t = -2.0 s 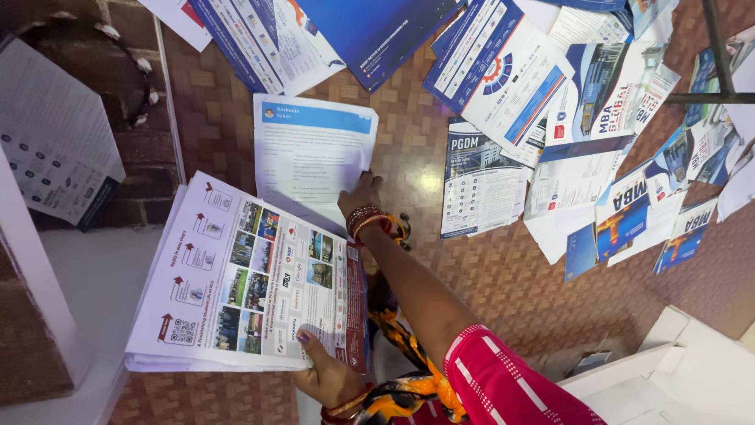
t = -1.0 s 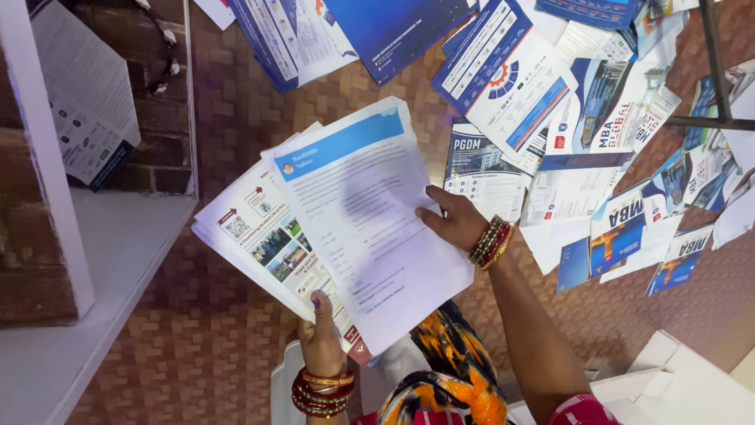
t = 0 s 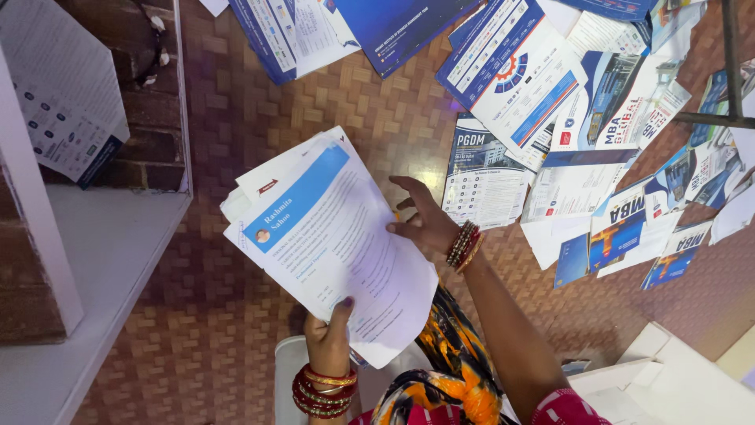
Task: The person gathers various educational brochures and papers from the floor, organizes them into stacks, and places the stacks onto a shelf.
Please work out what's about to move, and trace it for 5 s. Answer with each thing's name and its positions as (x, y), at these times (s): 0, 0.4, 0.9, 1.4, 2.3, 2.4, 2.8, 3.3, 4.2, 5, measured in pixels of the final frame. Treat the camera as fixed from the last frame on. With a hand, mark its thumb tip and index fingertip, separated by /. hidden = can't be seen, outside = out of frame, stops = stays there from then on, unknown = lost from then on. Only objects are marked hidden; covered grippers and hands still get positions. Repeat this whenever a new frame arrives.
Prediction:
stack of assorted brochures and papers: (324, 242) (323, 229) (317, 239) (304, 239) (317, 219) (318, 220) (310, 211) (307, 206) (308, 207) (319, 229)
white resume sheet with light blue header: (342, 248) (340, 232) (335, 244) (319, 245) (334, 227) (334, 229) (326, 221) (326, 213) (328, 216) (336, 237)
blue MBA brochure with lighthouse cover: (395, 24) (395, 24) (395, 24) (395, 24) (395, 24) outside outside (358, 38) outside (366, 82)
left hand: (346, 303)/(347, 286) (330, 294)/(311, 277) (332, 291)/(331, 275) (325, 278)/(311, 264) (339, 273)/(332, 261) (340, 269)/(333, 258) (337, 256)/(330, 250) (336, 251)/(324, 244) (338, 255)/(326, 246) (347, 260)/(336, 249)
right hand: (390, 230)/(395, 181) (389, 215)/(383, 173) (369, 192)/(362, 150) (386, 145)/(384, 101) (373, 92)/(383, 73) (373, 82)/(383, 64) (364, 103)/(365, 91) (400, 120)/(428, 108) (487, 85)/(487, 57) (427, 197)/(423, 156)

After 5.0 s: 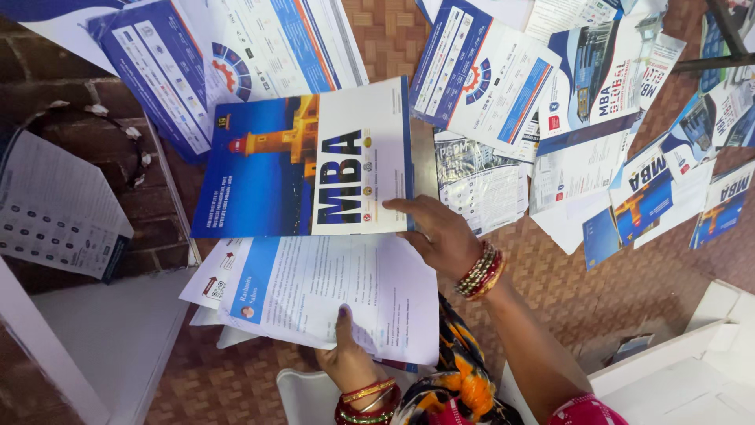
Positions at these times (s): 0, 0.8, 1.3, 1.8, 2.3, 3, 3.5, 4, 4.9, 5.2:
stack of assorted brochures and papers: (313, 286) (344, 307) (336, 289) (309, 294) (307, 272) (304, 266) (304, 270) (308, 285) (333, 269) (339, 259)
white resume sheet with light blue header: (330, 289) (287, 329) hidden hidden hidden hidden hidden hidden hidden hidden
blue MBA brochure with lighthouse cover: (307, 163) (368, 300) (338, 296) (309, 294) (295, 243) (284, 227) (289, 232) (304, 275) (348, 164) (361, 151)
bundle of gear-diagram brochures and white sheets: (230, 65) (230, 65) (230, 65) (230, 65) (267, 94) (254, 100) (261, 60) (304, 157) (358, 250) (367, 235)
blue and white brochure with gear diagram: (484, 77) (484, 77) (484, 77) (484, 77) (484, 77) (484, 77) (484, 77) (484, 77) (484, 77) (474, 92)
left hand: (344, 311)/(333, 300) (329, 330)/(336, 309) (349, 319)/(343, 306) (327, 321)/(323, 313) (323, 302)/(321, 297) (320, 295)/(318, 290) (321, 297)/(325, 291) (329, 307)/(331, 300) (352, 302)/(347, 297) (359, 291)/(354, 291)
right hand: (404, 238)/(387, 204) (429, 371)/(406, 357) (448, 389)/(406, 378) (348, 149)/(323, 118) (351, 182)/(331, 145) (344, 121)/(333, 81) (371, 99)/(366, 87) (391, 251)/(364, 228) (417, 198)/(410, 153) (446, 159)/(459, 117)

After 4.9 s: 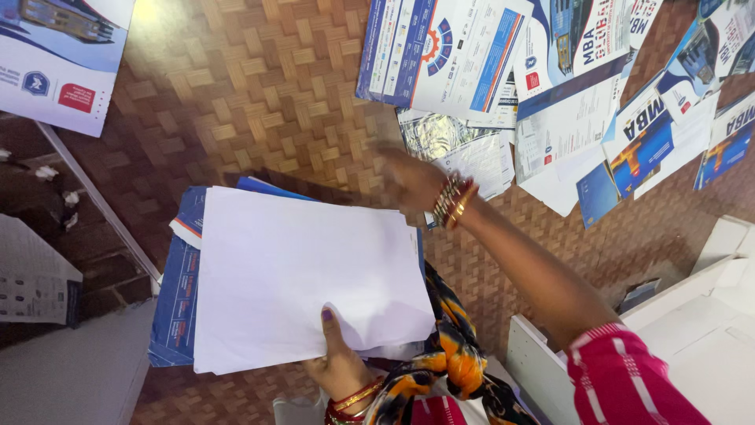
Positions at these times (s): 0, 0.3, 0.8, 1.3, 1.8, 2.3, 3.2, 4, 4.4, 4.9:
stack of assorted brochures and papers: (301, 281) (306, 269) (315, 262) (299, 267) (319, 267) (335, 271) (372, 348) hidden hidden hidden
blue MBA brochure with lighthouse cover: (269, 188) (280, 176) (289, 174) hidden hidden hidden hidden hidden hidden hidden
bundle of gear-diagram brochures and white sheets: (301, 281) (307, 267) (317, 260) (253, 328) (259, 340) (284, 340) hidden hidden hidden hidden
blue and white brochure with gear diagram: (446, 50) (437, 56) (417, 86) (318, 240) (337, 254) (367, 261) (412, 363) hidden hidden hidden
PGDM flyer: (462, 156) (462, 156) (462, 156) (462, 156) (462, 156) (451, 155) (556, 251) hidden hidden hidden
left hand: (325, 314)/(321, 307) (330, 302)/(328, 300) (338, 296)/(334, 293) (338, 302)/(327, 290) (337, 308)/(334, 298) (357, 310)/(350, 299) (381, 392)/(373, 369) unknown
right hand: (384, 189)/(368, 141) (418, 134)/(426, 86) (409, 139)/(400, 103) (361, 300)/(323, 274) (406, 269)/(384, 243) (411, 203)/(444, 161) (538, 330)/(536, 314) unknown

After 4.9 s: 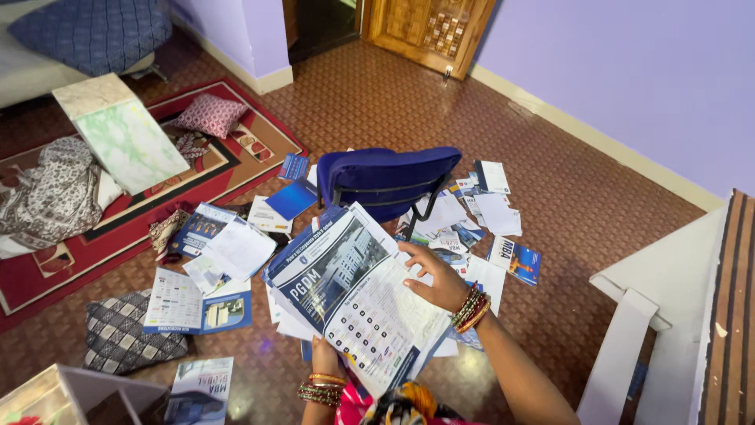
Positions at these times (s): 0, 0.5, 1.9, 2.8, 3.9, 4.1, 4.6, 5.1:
stack of assorted brochures and papers: (354, 295) (386, 289) (363, 238) (408, 233) (368, 248) (371, 249) (380, 253) (377, 254)
PGDM flyer: (360, 297) (387, 291) (366, 247) (420, 238) (369, 253) (373, 256) (382, 259) (379, 259)
left hand: (332, 327)/(331, 313) (335, 273)/(355, 278) (339, 241)/(335, 230) (347, 248)/(360, 255) (344, 262)/(343, 247) (344, 269)/(346, 257) (338, 280)/(340, 273) (334, 288)/(337, 281)
right hand: (409, 286)/(404, 250) (428, 288)/(423, 275) (401, 246)/(410, 232) (437, 247)/(440, 236) (419, 243)/(428, 231) (419, 248)/(426, 237) (442, 230)/(471, 196) (433, 203)/(435, 187)

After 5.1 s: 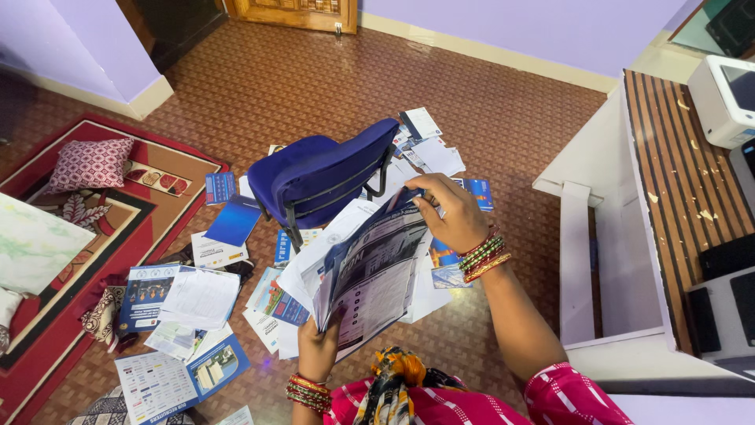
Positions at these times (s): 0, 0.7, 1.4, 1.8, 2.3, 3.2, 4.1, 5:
stack of assorted brochures and papers: (372, 269) (378, 287) (354, 289) (321, 331) outside outside outside outside
PGDM flyer: (377, 274) (383, 293) (355, 292) (320, 332) outside outside outside outside
left hand: (338, 315)/(337, 306) (342, 327)/(342, 317) (325, 308)/(324, 304) (301, 369)/(291, 366) outside outside outside outside
right hand: (414, 202)/(411, 184) (413, 226)/(410, 219) (408, 259)/(398, 251) (345, 302)/(338, 297) (272, 400)/(257, 387) outside outside outside

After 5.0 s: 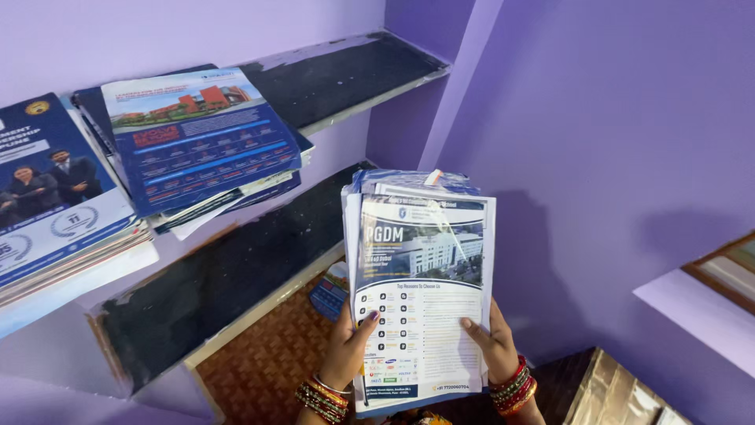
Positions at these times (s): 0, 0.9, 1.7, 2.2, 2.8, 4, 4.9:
stack of assorted brochures and papers: (421, 293) (365, 145) (335, 114) (339, 99) (336, 95) (320, 83) (320, 83)
PGDM flyer: (422, 295) (367, 145) (334, 112) (339, 99) (336, 95) (320, 83) (320, 83)
left hand: (374, 314)/(373, 290) (353, 175)/(349, 162) (373, 198)/(358, 182) (372, 155)/(337, 131) (363, 159)/(350, 133) (222, 217)/(203, 190) (212, 227)/(174, 204)
right hand: (462, 323)/(464, 293) (413, 123)/(403, 108) (377, 75)/(370, 45) (401, 134)/(369, 105) (397, 121)/(367, 115) (275, 187)/(244, 166) (297, 176)/(279, 142)

